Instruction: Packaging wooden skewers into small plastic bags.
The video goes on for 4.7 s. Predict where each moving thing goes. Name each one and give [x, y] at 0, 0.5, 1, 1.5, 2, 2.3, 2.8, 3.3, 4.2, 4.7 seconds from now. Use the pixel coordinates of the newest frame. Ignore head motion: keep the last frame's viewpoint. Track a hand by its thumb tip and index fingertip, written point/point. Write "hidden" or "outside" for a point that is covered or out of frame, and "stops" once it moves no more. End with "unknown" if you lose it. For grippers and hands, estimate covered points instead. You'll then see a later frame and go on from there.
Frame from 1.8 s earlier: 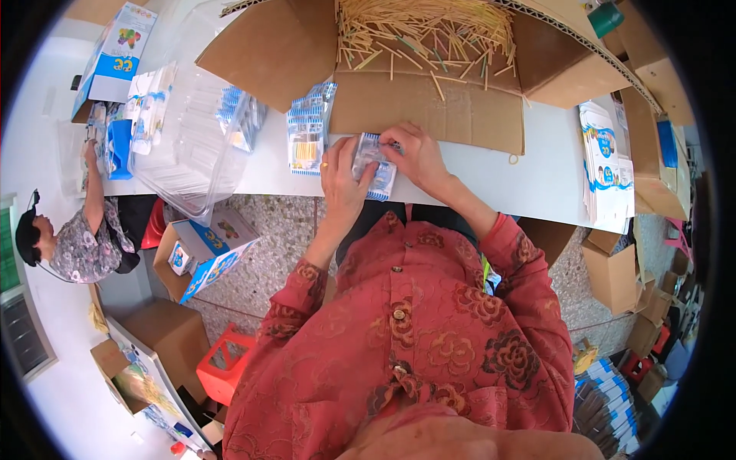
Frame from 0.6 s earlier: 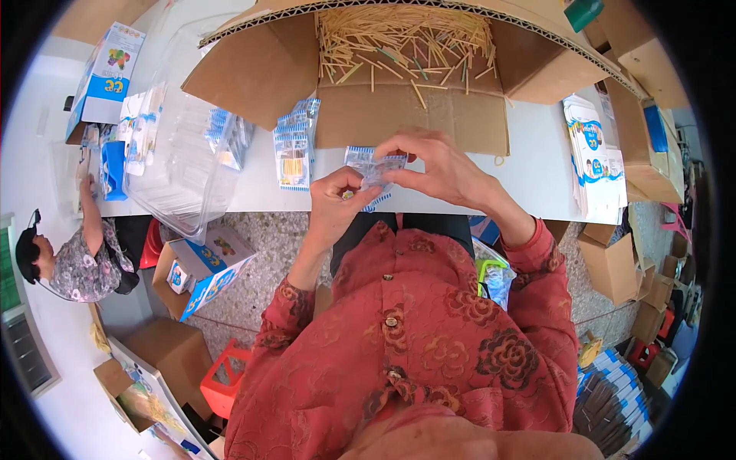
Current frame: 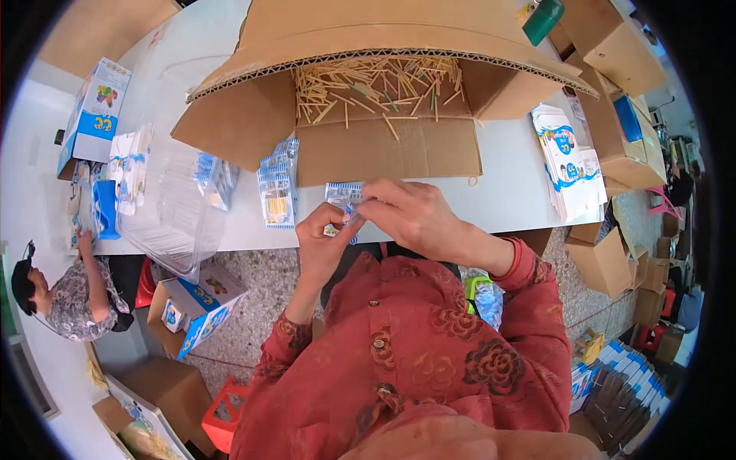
small blue-edged plastic bag: [350, 216] [355, 209] [349, 190] [354, 196] [360, 197] [356, 195] [353, 195] [363, 189] [358, 193] [360, 195]
bunch of wooden skewers: hidden hidden hidden hidden hidden hidden hidden [390, 137] [376, 170] [376, 169]
left hand: [356, 221]/[346, 227] [364, 214]/[356, 210] [354, 202]/[349, 202] [359, 208]/[354, 206] [358, 212]/[355, 208] [357, 208]/[353, 207] [355, 207]/[347, 209] [362, 202]/[355, 200] stops
right hand: [378, 216]/[368, 209] [365, 213]/[369, 207] [370, 116]/[367, 109] [449, 128]/[452, 105] [415, 80]/[416, 62] [404, 83]/[407, 65] [389, 88]/[395, 79] [377, 149]/[374, 144] [368, 188]/[363, 179] [370, 187]/[367, 177]

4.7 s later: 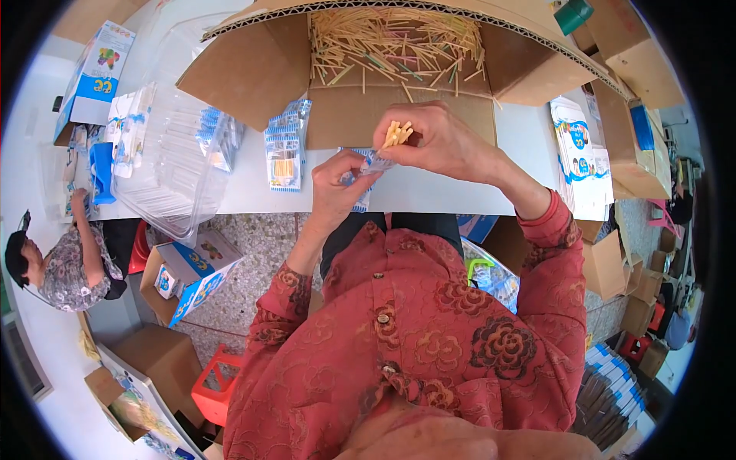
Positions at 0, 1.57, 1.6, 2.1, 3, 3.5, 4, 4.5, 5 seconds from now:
small blue-edged plastic bag: [373, 163] [358, 154] [357, 154] [360, 153] [376, 157] [370, 161] [372, 165] [369, 156] [309, 162]
bunch of wooden skewers: [397, 136] [357, 163] [356, 164] [361, 161] [368, 165] [372, 168] [373, 171] [371, 163] [314, 173]
few wooden skewers: hidden hidden hidden [389, 61] [396, 126] [396, 138] [396, 154] [371, 161] [313, 172]
left hand: [375, 175]/[366, 169] [355, 169]/[350, 164] [355, 168]/[350, 164] [357, 167]/[352, 162] [372, 169]/[368, 162] [371, 174]/[368, 166] [373, 175]/[371, 167] [372, 171]/[367, 163] [312, 176]/[311, 168]
right hand: [389, 154]/[386, 143] [374, 61]/[372, 54] [374, 62]/[371, 55] [387, 65]/[382, 64] [402, 136]/[395, 132] [410, 142]/[399, 141] [408, 155]/[397, 152] [383, 151]/[362, 123] [356, 152]/[340, 125]

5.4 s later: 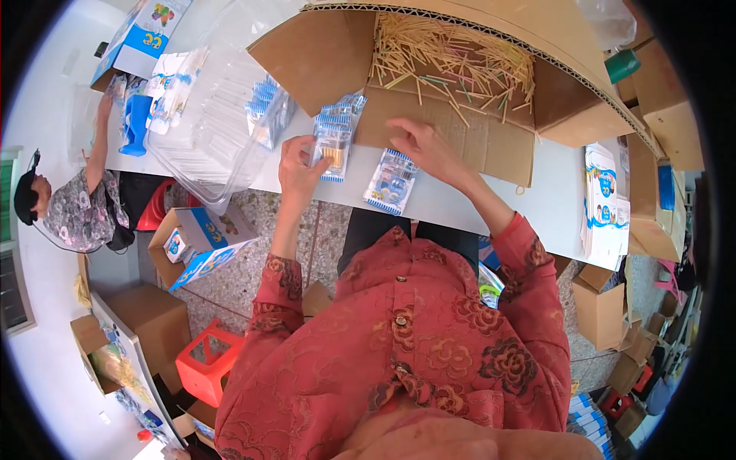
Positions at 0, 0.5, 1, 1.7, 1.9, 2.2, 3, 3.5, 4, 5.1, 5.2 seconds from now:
small blue-edged plastic bag: [330, 153] [337, 155] [332, 168] hidden hidden hidden hidden hidden hidden hidden hidden
stack of filled skewer bags: [337, 130] [337, 136] [327, 153] [325, 160] [327, 159] [248, 145] [259, 123] [250, 124] [258, 136] stops
bunch of wooden skewers: [330, 158] [338, 159] [333, 172] hidden hidden hidden hidden hidden hidden hidden hidden
few wooden skewers: [330, 156] [338, 157] [332, 171] hidden hidden hidden hidden hidden hidden hidden hidden
left hand: [325, 160]/[311, 139] [333, 162]/[321, 141] [334, 174]/[313, 148] [337, 175]/[320, 145] [338, 178]/[325, 155] [268, 164]/[254, 134] [256, 148]/[252, 117] [251, 141]/[242, 108] [245, 98]/[258, 103] [384, 169]/[379, 158] [385, 173]/[379, 173]
right hand: [394, 143]/[390, 130] [356, 101]/[361, 96] [341, 152]/[333, 114] [338, 176]/[327, 143] [340, 177]/[332, 144] [337, 174]/[323, 120] [410, 181]/[401, 168] [419, 175]/[411, 163] [422, 172]/[415, 158] [407, 164]/[410, 158] [406, 162]/[409, 157]

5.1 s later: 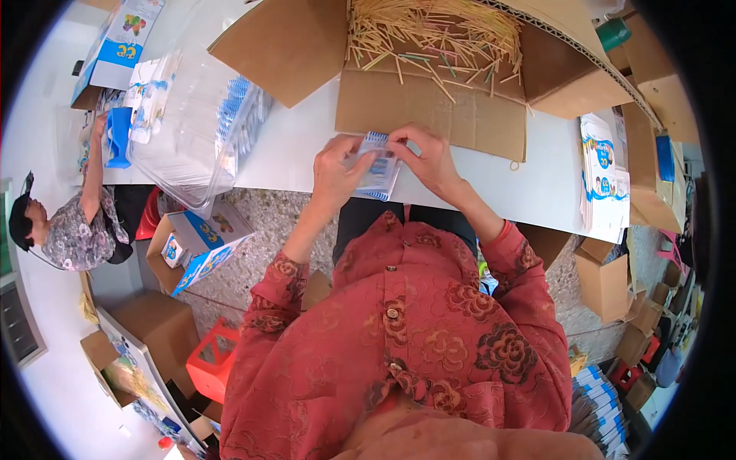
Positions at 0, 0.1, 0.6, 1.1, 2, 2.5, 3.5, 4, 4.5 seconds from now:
small blue-edged plastic bag: [376, 163] [377, 162] [391, 152] [395, 150] [410, 162] [393, 153] [359, 141] [369, 143] [378, 142]
left hand: [369, 154]/[362, 144] [370, 158]/[364, 159] [382, 164]/[373, 155] [385, 164]/[380, 165] [394, 171]/[386, 176] [386, 162]/[382, 161] [359, 156]/[354, 154] [368, 158]/[363, 156] [374, 156]/[368, 153]
right hand: [391, 146]/[394, 140] [391, 145]/[393, 139] [396, 154]/[398, 145] [410, 154]/[410, 125] [414, 167]/[415, 153] [406, 156]/[406, 147] [447, 60]/[446, 57] [432, 50]/[427, 41] [443, 47]/[443, 35]

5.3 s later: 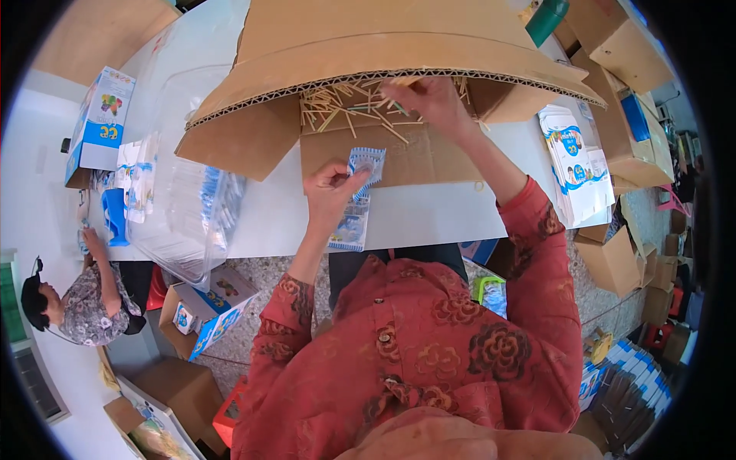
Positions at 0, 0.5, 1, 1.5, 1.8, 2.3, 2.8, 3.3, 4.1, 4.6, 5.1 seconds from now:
small blue-edged plastic bag: [367, 167] [371, 162] [372, 162] [375, 160] [376, 158] [382, 163] [384, 166] [381, 168] [375, 150] [375, 137] [365, 125]
bunch of wooden skewers: [401, 85] [415, 108] [410, 137] [407, 148] [414, 106] [409, 100] [413, 109] [417, 114] [387, 108] [376, 120] [367, 131]
left hand: [363, 175]/[356, 176] [370, 169]/[366, 170] [371, 173]/[363, 176] [376, 173]/[368, 174] [373, 170]/[365, 172] [377, 174]/[367, 175] [385, 175]/[378, 177] [380, 178]/[374, 177] [374, 156]/[371, 159] [370, 141]/[370, 134] [354, 125]/[362, 122]
right hand: [385, 94]/[383, 92] [391, 125]/[391, 124] [383, 145]/[383, 134] [387, 157]/[381, 148] [392, 126]/[393, 126] [393, 112]/[391, 118] [386, 126]/[385, 126] [393, 141]/[392, 140] [377, 121]/[377, 122] [364, 106]/[352, 110] [374, 94]/[358, 95]

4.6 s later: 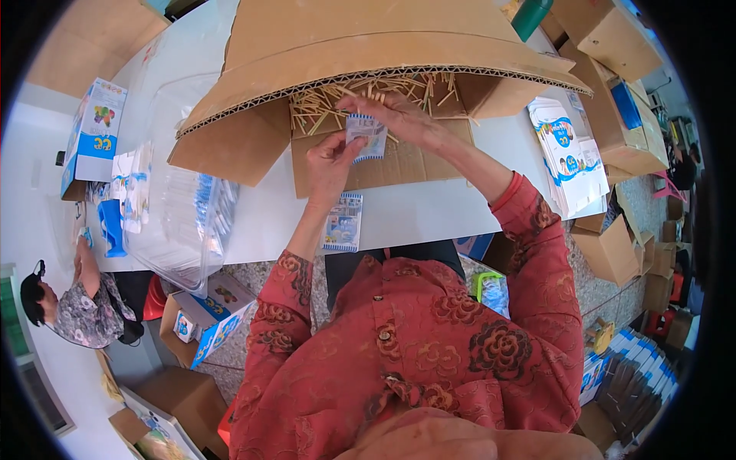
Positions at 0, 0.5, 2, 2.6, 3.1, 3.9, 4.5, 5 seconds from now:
small blue-edged plastic bag: [366, 137] [355, 126] [325, 165] [333, 172] [342, 171] [342, 173] [334, 171] [328, 182]
bunch of wooden skewers: [365, 121] [357, 131] [325, 172] [331, 178] [340, 180] [340, 180] [336, 182] [328, 194]
few wooden skewers: hidden hidden hidden [381, 110] [365, 142] [354, 147] [336, 179] [328, 191]
left hand: [361, 141]/[360, 134] [344, 126]/[352, 123] [328, 176]/[325, 166] [338, 182]/[333, 174] [346, 183]/[338, 182] [345, 186]/[339, 184] [343, 188]/[339, 177] [333, 198]/[331, 189]
right hand: [353, 107]/[341, 111] [362, 94]/[347, 96] [387, 137]/[378, 116] [382, 118]/[380, 112] [367, 147]/[360, 142] [355, 156]/[338, 137] [341, 145]/[331, 139] [338, 184]/[322, 155]

